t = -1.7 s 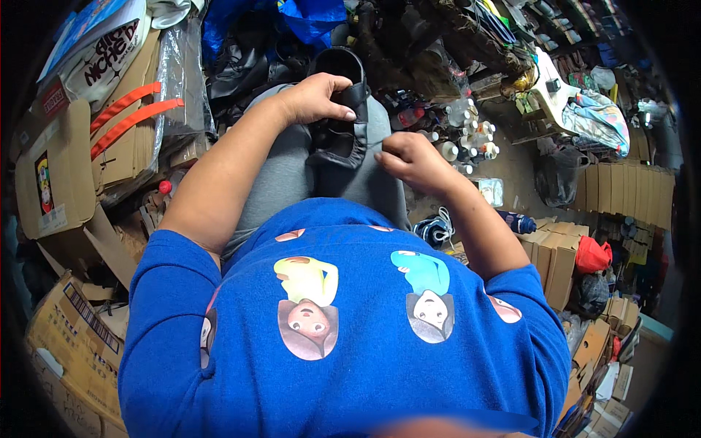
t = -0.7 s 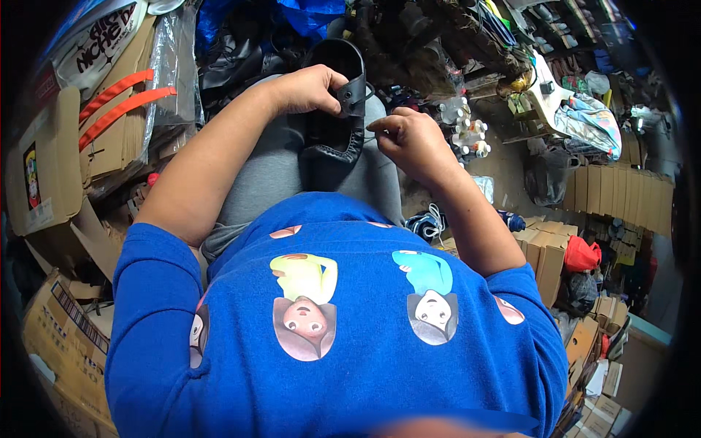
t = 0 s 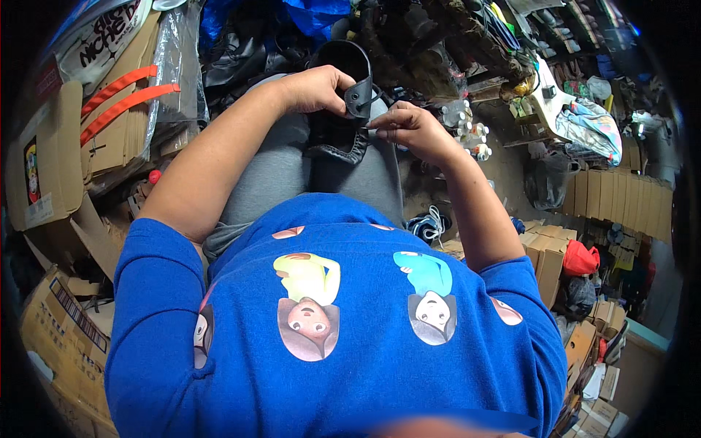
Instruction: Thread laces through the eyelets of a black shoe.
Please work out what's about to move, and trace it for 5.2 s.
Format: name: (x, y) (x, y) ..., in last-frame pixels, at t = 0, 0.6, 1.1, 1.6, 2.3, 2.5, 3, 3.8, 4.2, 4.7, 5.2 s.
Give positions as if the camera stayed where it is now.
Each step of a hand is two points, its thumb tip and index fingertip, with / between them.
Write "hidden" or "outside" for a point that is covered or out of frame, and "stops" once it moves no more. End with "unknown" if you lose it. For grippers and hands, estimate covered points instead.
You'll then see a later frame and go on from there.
thin black lace with needle tips: (372, 134) (305, 99) (312, 122) (286, 98) (340, 127) (339, 126) (339, 127) (345, 129) (350, 132) (344, 129) (376, 123)
left hand: (345, 118)/(356, 110) (274, 82)/(297, 71) (286, 121)/(292, 113) (239, 116)/(248, 102) (317, 127)/(329, 121) (316, 125)/(328, 121) (315, 125)/(326, 121) (328, 132)/(334, 120) (342, 135)/(336, 126) (321, 129)/(321, 122) (332, 129)/(333, 126)
right hand: (381, 135)/(371, 125) (372, 142)/(366, 129) (382, 147)/(364, 133) (379, 149)/(365, 134) (387, 138)/(363, 126) (386, 135)/(363, 125) (381, 135)/(364, 127) (370, 140)/(361, 126) (361, 135)/(358, 128) (370, 134)/(373, 134) (403, 109)/(406, 108)

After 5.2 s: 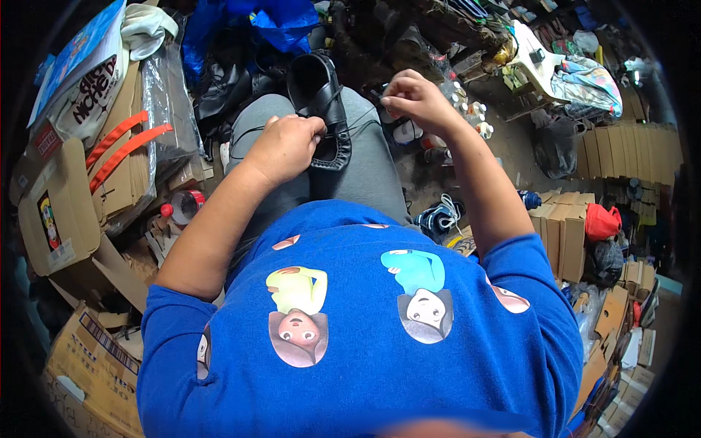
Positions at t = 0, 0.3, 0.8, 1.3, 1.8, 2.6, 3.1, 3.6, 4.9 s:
thin black lace with needle tips: (359, 123) (348, 129) (291, 135) (289, 137) (320, 133) (345, 133) (343, 132) (331, 123) (347, 136)
left hand: (318, 138)/(319, 134) (312, 137)/(314, 134) (222, 153)/(222, 153) (155, 147)/(161, 135) (277, 127)/(284, 103) (326, 130)/(328, 120) (323, 133)/(331, 132) (312, 129)/(320, 123) (220, 80)/(221, 112)
right hand: (383, 104)/(386, 102) (363, 122)/(366, 120) (407, 101)/(404, 104) (413, 135)/(408, 130) (391, 124)/(386, 118) (359, 135)/(346, 129) (354, 139)/(345, 133) (351, 140)/(351, 139) (406, 154)/(422, 161)

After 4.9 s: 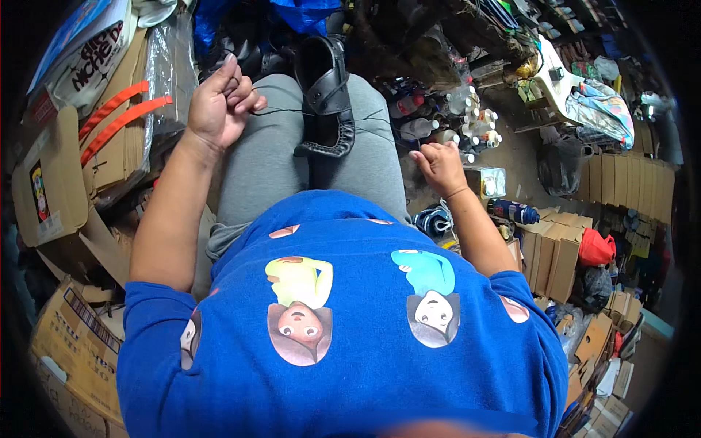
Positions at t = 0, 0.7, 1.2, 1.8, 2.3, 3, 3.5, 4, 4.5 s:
thin black lace with needle tips: (356, 128) (353, 130) (367, 130) (366, 132) (370, 132) (368, 130) (368, 128) (361, 124) (318, 128)
left hand: (228, 53)/(225, 88) (343, 114)/(344, 102) (327, 120)/(341, 103) (331, 119)/(341, 106) (338, 111)/(349, 105) (333, 112)/(352, 108) (339, 116)/(353, 106) (322, 103)/(334, 88) (295, 133)/(307, 123)
right hand: (413, 154)/(429, 163) (359, 133)/(367, 125) (384, 133)/(386, 132) (381, 132)/(368, 124) (386, 132)/(376, 124) (382, 123)/(367, 116) (377, 123)/(366, 117) (365, 126)/(358, 117) (369, 144)/(354, 126)

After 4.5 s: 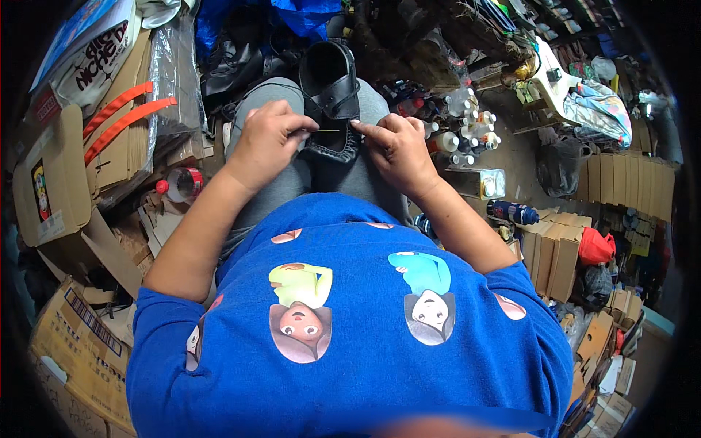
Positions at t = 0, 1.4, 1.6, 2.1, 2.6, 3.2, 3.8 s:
thin black lace with needle tips: (322, 130) (338, 121) (342, 121) (346, 117) (355, 114) (344, 125) (371, 122)
left hand: (299, 135)/(311, 125) (316, 122)/(325, 117) (323, 122)/(331, 117) (328, 127)/(328, 116) (343, 119)/(340, 106) (316, 132)/(311, 130) (334, 127)/(333, 127)
right hand: (372, 146)/(357, 129) (373, 126)/(357, 118) (372, 129)/(356, 122) (366, 125)/(357, 111) (364, 120)/(357, 108) (368, 126)/(374, 124) (397, 96)/(399, 92)

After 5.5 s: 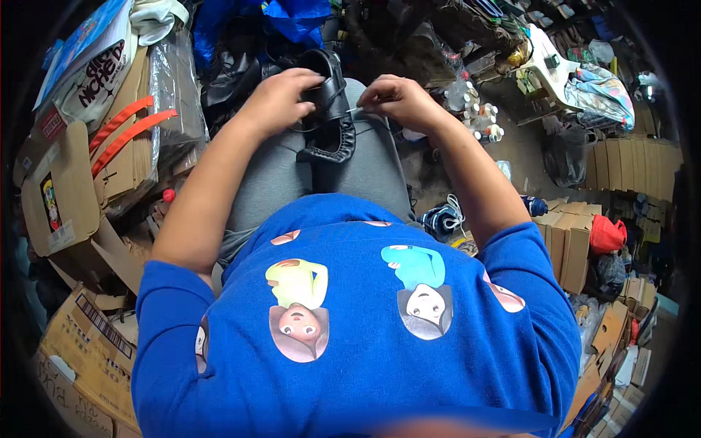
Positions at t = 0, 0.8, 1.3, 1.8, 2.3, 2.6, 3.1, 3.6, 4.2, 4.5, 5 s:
thin black lace with needle tips: (365, 117) (358, 126) (344, 117) (362, 132) (367, 129) (373, 130) (377, 137) (367, 138) (364, 134) stops
left hand: (307, 105)/(319, 78) (329, 122)/(341, 116) (335, 118)/(340, 111) (303, 141)/(301, 121) (236, 57)/(246, 87) (211, 71)/(217, 94) (343, 124)/(342, 109) (344, 125)/(337, 112) (311, 129)/(332, 110) (318, 125)/(329, 101) (335, 121)/(342, 109)
right hand: (371, 111)/(363, 105) (372, 131)/(359, 123) (358, 127)/(356, 125) (378, 122)/(378, 128) (396, 136)/(404, 144) (409, 147)/(405, 145) (417, 110)/(420, 102) (376, 154)/(391, 150) (380, 133)/(363, 124) (377, 126)/(361, 123) (379, 126)/(367, 120)

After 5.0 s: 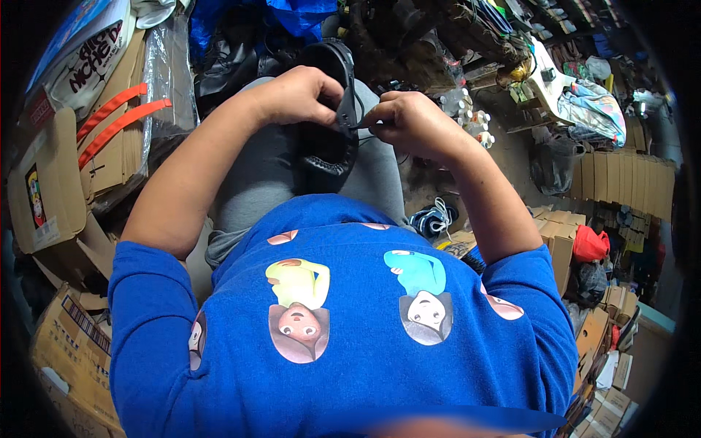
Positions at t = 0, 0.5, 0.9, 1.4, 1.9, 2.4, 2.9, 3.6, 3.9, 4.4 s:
thin black lace with needle tips: (365, 135) (371, 131) (375, 131) (380, 132) (347, 130) (259, 118) (276, 126) (335, 122) stops
left hand: (336, 123)/(343, 111) (351, 117)/(362, 112) (356, 120)/(366, 117) (355, 126)/(368, 117) (335, 114)/(341, 97) (80, 108)/(94, 83) (153, 129)/(170, 97) (307, 126)/(322, 118) (307, 127)/(323, 119) (316, 132)/(325, 123)
right hand: (380, 131)/(368, 124) (382, 131)/(377, 126) (384, 129)/(380, 123) (387, 130)/(379, 126) (359, 131)/(355, 117) (361, 123)/(317, 96) (371, 128)/(367, 96) (368, 120)/(372, 101) (368, 121)/(370, 100) (367, 122)/(367, 95)

